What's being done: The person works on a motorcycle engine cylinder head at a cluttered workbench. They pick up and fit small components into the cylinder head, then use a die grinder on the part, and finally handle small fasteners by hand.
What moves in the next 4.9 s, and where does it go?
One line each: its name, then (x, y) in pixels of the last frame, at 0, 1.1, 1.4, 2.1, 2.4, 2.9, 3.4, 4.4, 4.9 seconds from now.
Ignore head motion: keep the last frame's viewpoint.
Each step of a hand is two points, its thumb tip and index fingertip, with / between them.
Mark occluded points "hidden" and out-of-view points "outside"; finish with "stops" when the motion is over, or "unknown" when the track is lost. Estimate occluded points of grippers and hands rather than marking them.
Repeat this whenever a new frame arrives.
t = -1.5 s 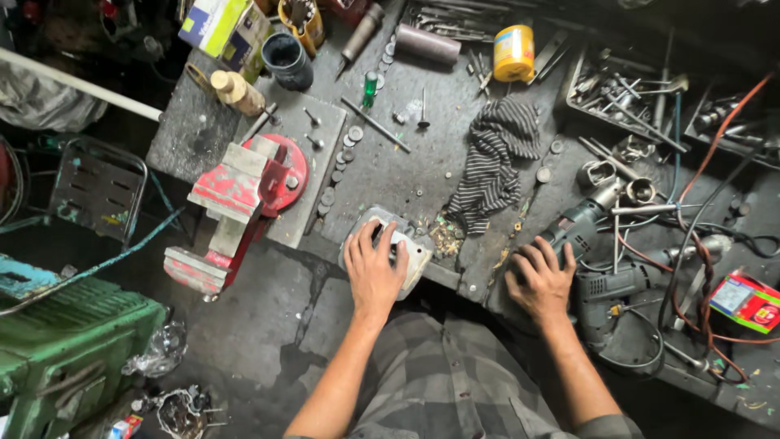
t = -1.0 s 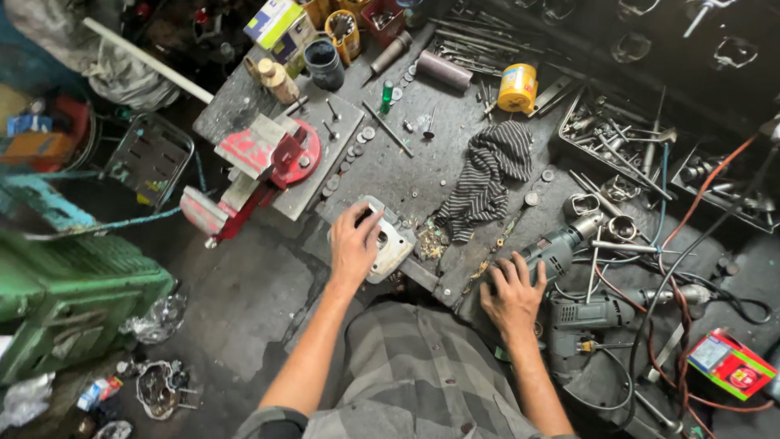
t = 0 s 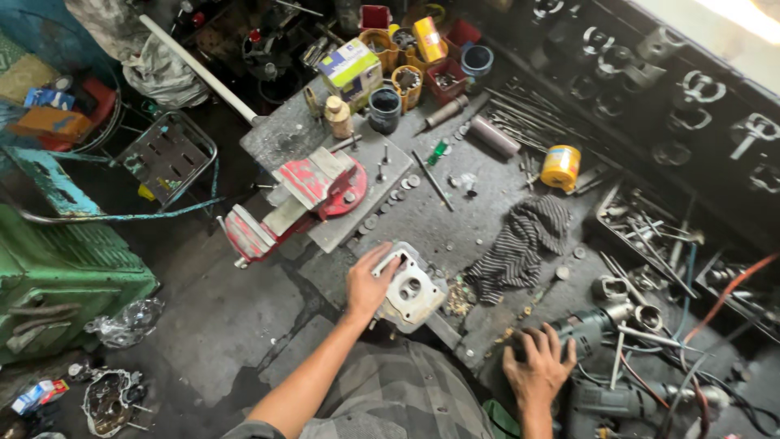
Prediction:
black-and-white striped rag: (522, 248) (468, 295) (507, 323) (584, 293) (594, 298) stops
left hand: (397, 260)/(389, 245) (450, 267)/(477, 273) (498, 313)/(519, 315) (345, 258)/(348, 252) (245, 235)/(250, 227) (265, 212)/(268, 205) (286, 221)/(290, 215) (274, 227)/(278, 221) (274, 237)/(281, 228)
right hand: (509, 346)/(518, 333) (479, 352)/(479, 327) (510, 319)/(539, 294) (574, 300)/(577, 283) (427, 258)/(430, 249) (393, 217)/(409, 199) (390, 220)/(413, 212) (409, 203)/(432, 189) (440, 200)/(453, 195)

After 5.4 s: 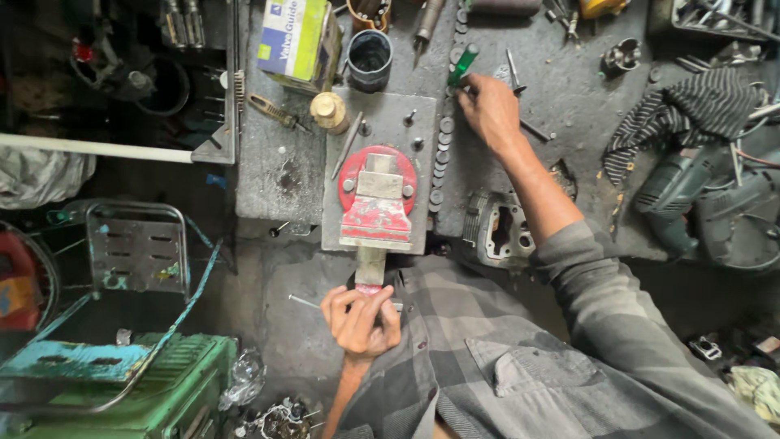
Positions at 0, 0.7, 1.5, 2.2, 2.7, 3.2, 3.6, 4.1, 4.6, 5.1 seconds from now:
black-and-white striped rag: (676, 116) (676, 116) (676, 116) (686, 120) outside (624, 326) (619, 375) (577, 346) (575, 386) (510, 364)
steel engine valve: hidden hidden (526, 250) (461, 288) (435, 266) (638, 366) (611, 383) (576, 406) (540, 429) (533, 374)
left hand: (385, 299)/(388, 287) (380, 290)/(383, 282) (512, 261)/(508, 218) (448, 284)/(436, 278) (421, 261)/(403, 258) (626, 410)/(615, 407) (628, 411)/(637, 430) (587, 437)/outside (510, 437)/outside (525, 395)/(530, 408)
right hand: (458, 97)/(461, 88) (447, 96)/(456, 84) (527, 257)/(540, 233) (744, 100)/outside outside (689, 323)/(714, 327) (638, 396)/(634, 403) (596, 363)/(594, 367) (596, 390)/(598, 390) (547, 381)/(549, 375)

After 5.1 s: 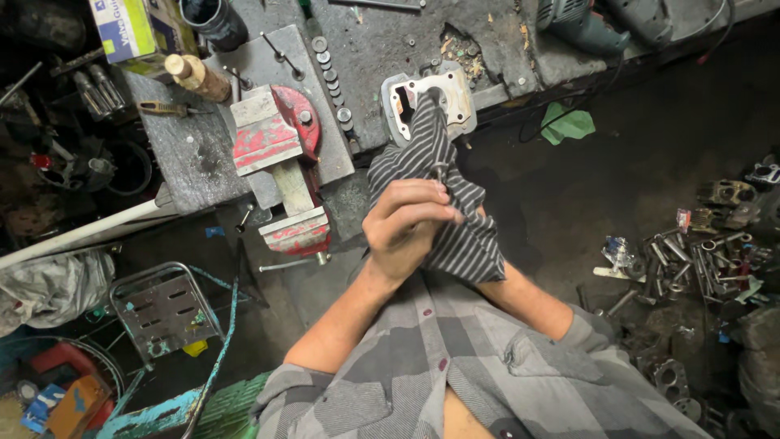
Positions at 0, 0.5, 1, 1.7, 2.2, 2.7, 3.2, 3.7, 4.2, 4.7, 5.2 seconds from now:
black-and-white striped rag: (445, 201) (440, 218) (467, 218) (468, 221) (517, 171) (552, 165) (575, 119) (554, 38) outside stops
steel engine valve: (440, 178) (440, 193) (457, 222) (481, 219) (514, 162) (550, 137) (530, 103) (435, 113) (435, 154) (441, 73) (442, 73)
left hand: (450, 208)/(446, 208) (435, 225)/(450, 226) (460, 255)/(456, 264) (474, 250)/(482, 260) (520, 161)/(542, 166) (549, 127)/(576, 96) (545, 119)/(560, 87) (418, 132)/(403, 105) (443, 162)/(429, 145) (419, 152)/(414, 151) (425, 138)/(425, 133)
right hand: (468, 186)/(470, 181) (458, 195)/(462, 193) (474, 219)/(482, 220) (454, 236)/(455, 235) (491, 173)/(490, 141) (568, 172)/(551, 160) (540, 123)/(524, 119) outside (460, 162)/(416, 129) (441, 77)/(448, 70) (434, 88)/(442, 76)

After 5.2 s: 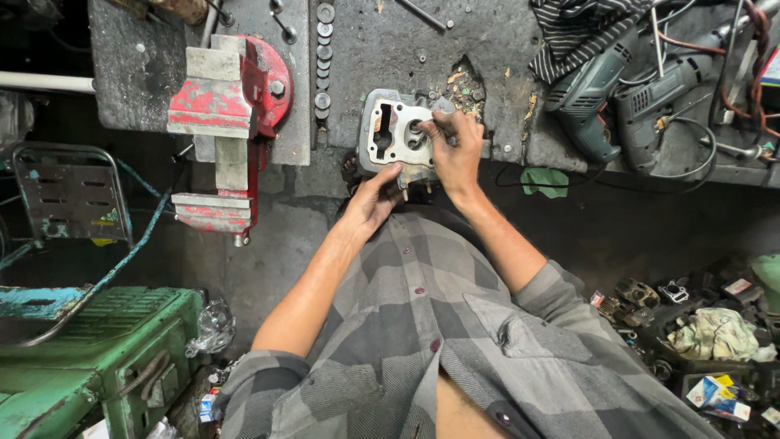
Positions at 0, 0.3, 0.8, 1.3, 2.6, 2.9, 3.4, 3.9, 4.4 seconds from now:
steel engine valve: (438, 117) (425, 133) (416, 144) (415, 143) (414, 143) (414, 144) (414, 144) (461, 106) (547, 37)
right hand: (424, 127)/(436, 120) (418, 130)/(425, 122) (419, 161)/(415, 141) (418, 157)/(415, 139) (416, 155)/(417, 141) (414, 154)/(414, 142) (414, 153)/(420, 143) (408, 152)/(411, 139) outside

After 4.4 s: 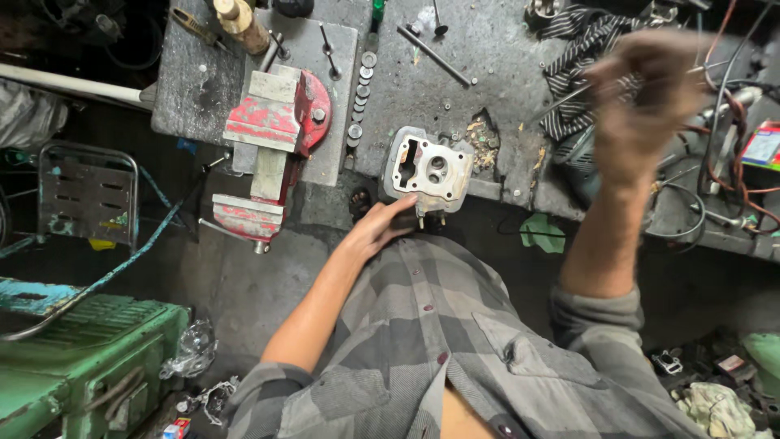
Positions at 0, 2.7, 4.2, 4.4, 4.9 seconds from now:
steel engine valve: (570, 98) hidden (274, 130) (439, 129) (489, 151)
left hand: (411, 201)/(416, 205) (292, 247)/(295, 235) (296, 125)/(282, 115) (419, 121)/(422, 119) (482, 159)/(484, 156)
right hand: (602, 67)/(619, 57) outside (506, 60)/(434, 25) (525, 128)/(468, 81) (531, 213)/(506, 142)

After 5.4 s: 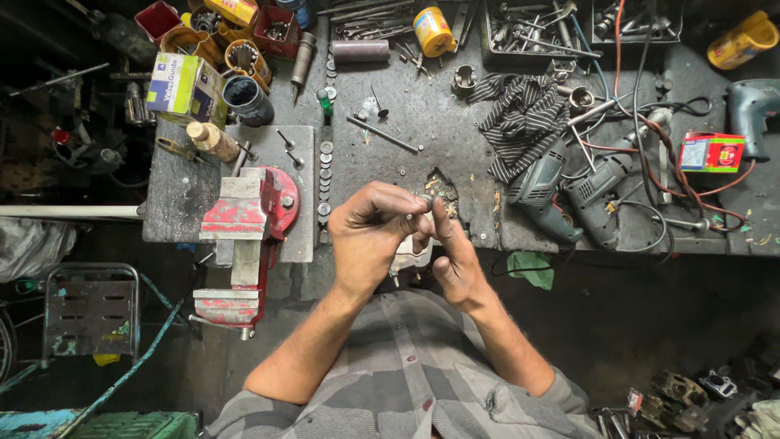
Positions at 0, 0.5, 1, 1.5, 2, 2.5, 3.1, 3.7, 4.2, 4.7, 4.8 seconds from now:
steel engine valve: (414, 210) (417, 216) (426, 228) (432, 232) (425, 228) (427, 231) (426, 232) (435, 236) (430, 236) (408, 231) (405, 233)
left hand: (421, 214)/(413, 209) (426, 221)/(405, 212) (433, 233)/(411, 225) (438, 238)/(415, 229) (437, 234)/(412, 227) (436, 238)/(414, 229) (427, 236)/(412, 232) (434, 239)/(421, 235) (418, 266)/(423, 263) (354, 260)/(346, 249) (356, 262)/(345, 248)
right hand: (437, 267)/(440, 198) (430, 256)/(458, 192) (436, 284)/(462, 212) (478, 275)/(470, 207) (465, 275)/(460, 223) (460, 272)/(463, 209) (468, 293)/(464, 231) (474, 271)/(461, 239) (436, 248)/(446, 242) (410, 234)/(419, 217) (407, 236)/(415, 220)

